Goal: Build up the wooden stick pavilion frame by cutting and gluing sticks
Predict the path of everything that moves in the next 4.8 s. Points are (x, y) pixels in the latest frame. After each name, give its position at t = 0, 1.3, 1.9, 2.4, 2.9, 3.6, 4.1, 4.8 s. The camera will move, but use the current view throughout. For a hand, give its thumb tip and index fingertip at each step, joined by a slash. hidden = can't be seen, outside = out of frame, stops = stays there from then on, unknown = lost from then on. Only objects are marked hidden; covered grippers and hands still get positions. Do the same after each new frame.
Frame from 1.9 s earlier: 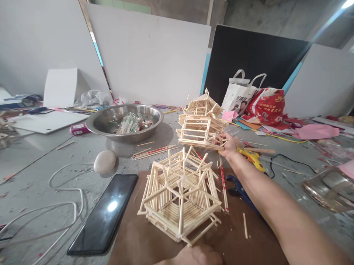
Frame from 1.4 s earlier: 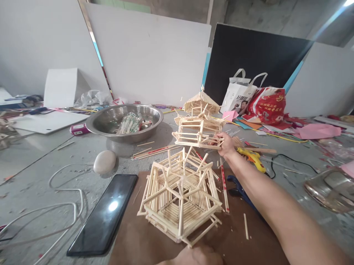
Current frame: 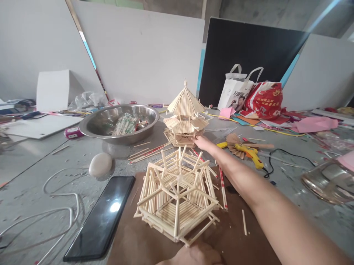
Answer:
short wooden stick: (244, 222) (244, 222) (236, 208) (208, 174) (206, 177) (197, 177) stops
left hand: outside outside outside outside outside/(238, 238) outside/(236, 233) outside/(235, 233) (243, 264)/(233, 233)

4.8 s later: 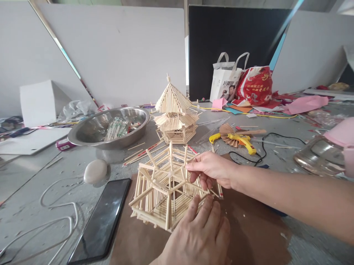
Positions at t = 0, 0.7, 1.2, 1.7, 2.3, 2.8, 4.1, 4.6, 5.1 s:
short wooden stick: (186, 172) (186, 173) (187, 174) (240, 204) (236, 216) (224, 210) (214, 198) stops
yellow hot glue gun: (243, 141) (243, 141) (243, 141) (243, 141) (243, 141) (243, 141) (251, 153) (250, 178) (246, 175)
left hand: (234, 247)/(225, 219) (235, 253)/(225, 221) (237, 252)/(226, 219) (251, 253)/(251, 248) (244, 227)/(237, 232) (223, 214)/(224, 225) (214, 195)/(215, 204) (211, 193)/(214, 203) (212, 194)/(212, 204)
right hand: (185, 168)/(188, 172) (183, 168)/(189, 173) (185, 170)/(190, 174) (236, 202)/(240, 206) (239, 219)/(237, 219) (248, 152)/(248, 152) (253, 174)/(248, 167) (262, 191)/(252, 186) (253, 191)/(245, 184)

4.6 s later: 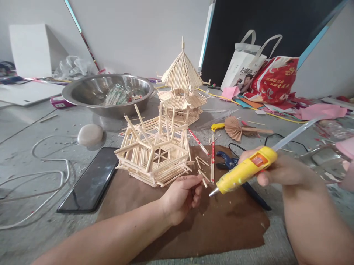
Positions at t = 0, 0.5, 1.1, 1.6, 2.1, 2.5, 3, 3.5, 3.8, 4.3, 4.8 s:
short wooden stick: (203, 180) (203, 180) (204, 181) (204, 181) (204, 182) (205, 182) (204, 181) (205, 182) (207, 184) (210, 188) (210, 188)
yellow hot glue gun: (247, 169) (242, 165) (240, 166) (240, 166) (240, 165) (240, 165) (241, 168) (241, 165) (241, 151) (243, 153) (243, 154)
left hand: (203, 176)/(204, 185) (203, 177)/(201, 186) (203, 177)/(199, 188) (204, 177)/(199, 188) (204, 177)/(201, 188) (205, 178)/(201, 188) (204, 177)/(200, 188) (205, 178)/(202, 189) (208, 180)/(208, 191) (214, 186)/(211, 201) (214, 188)/(211, 202)
right hand: (259, 182)/(248, 176) (247, 181)/(239, 174) (243, 179)/(236, 173) (244, 180)/(236, 173) (243, 180)/(236, 173) (244, 180)/(236, 173) (245, 184)/(237, 176) (244, 179)/(238, 172) (242, 163)/(238, 159) (243, 167)/(244, 164) (245, 168)/(241, 163)

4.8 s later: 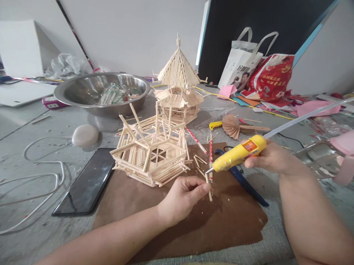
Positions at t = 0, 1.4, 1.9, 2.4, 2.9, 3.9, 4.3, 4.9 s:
short wooden stick: (209, 187) (208, 186) (208, 186) (207, 186) (205, 183) (206, 185) (205, 185) (188, 131)
yellow hot glue gun: (241, 152) (241, 153) (242, 153) (243, 120) (242, 126) (243, 130) stops
left hand: (212, 186)/(210, 201) (212, 185)/(210, 200) (213, 184)/(208, 200) (213, 184)/(206, 199) (210, 180)/(203, 196) (212, 183)/(204, 192) (211, 186)/(204, 192) (214, 208)/(206, 218)
right hand: (243, 166)/(239, 161) (243, 165)/(236, 160) (246, 165)/(242, 160) (244, 119)/(244, 128) (241, 117)/(242, 128) (208, 179)/(209, 181) (204, 182)/(206, 183) (191, 126)/(198, 133)

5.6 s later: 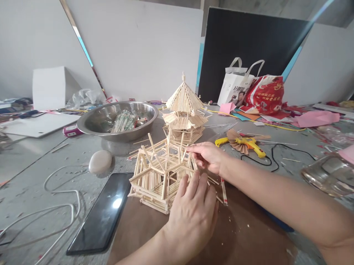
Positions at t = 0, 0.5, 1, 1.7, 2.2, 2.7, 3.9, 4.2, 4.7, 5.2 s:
right hand: (185, 149)/(190, 152) (184, 151)/(189, 154) (182, 152)/(188, 155) (181, 154)/(186, 157) (180, 153)/(186, 158) (180, 155)/(185, 159) (191, 164)/(180, 164) (190, 163)/(181, 163) stops

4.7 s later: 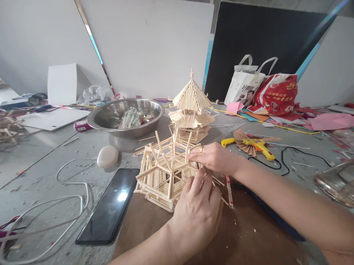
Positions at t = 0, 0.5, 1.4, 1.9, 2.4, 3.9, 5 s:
left hand: (219, 202)/(218, 195) (219, 202)/(219, 195) (219, 202)/(219, 193) (219, 201)/(217, 197) (218, 202)/(219, 196) (219, 202)/(219, 197) (240, 224)/(237, 220)
right hand: (196, 160)/(186, 162) (196, 161)/(186, 163) (195, 162)/(185, 161) (198, 162)/(188, 159) (199, 162)/(188, 158) (201, 168)/(188, 162) (202, 142)/(198, 139)

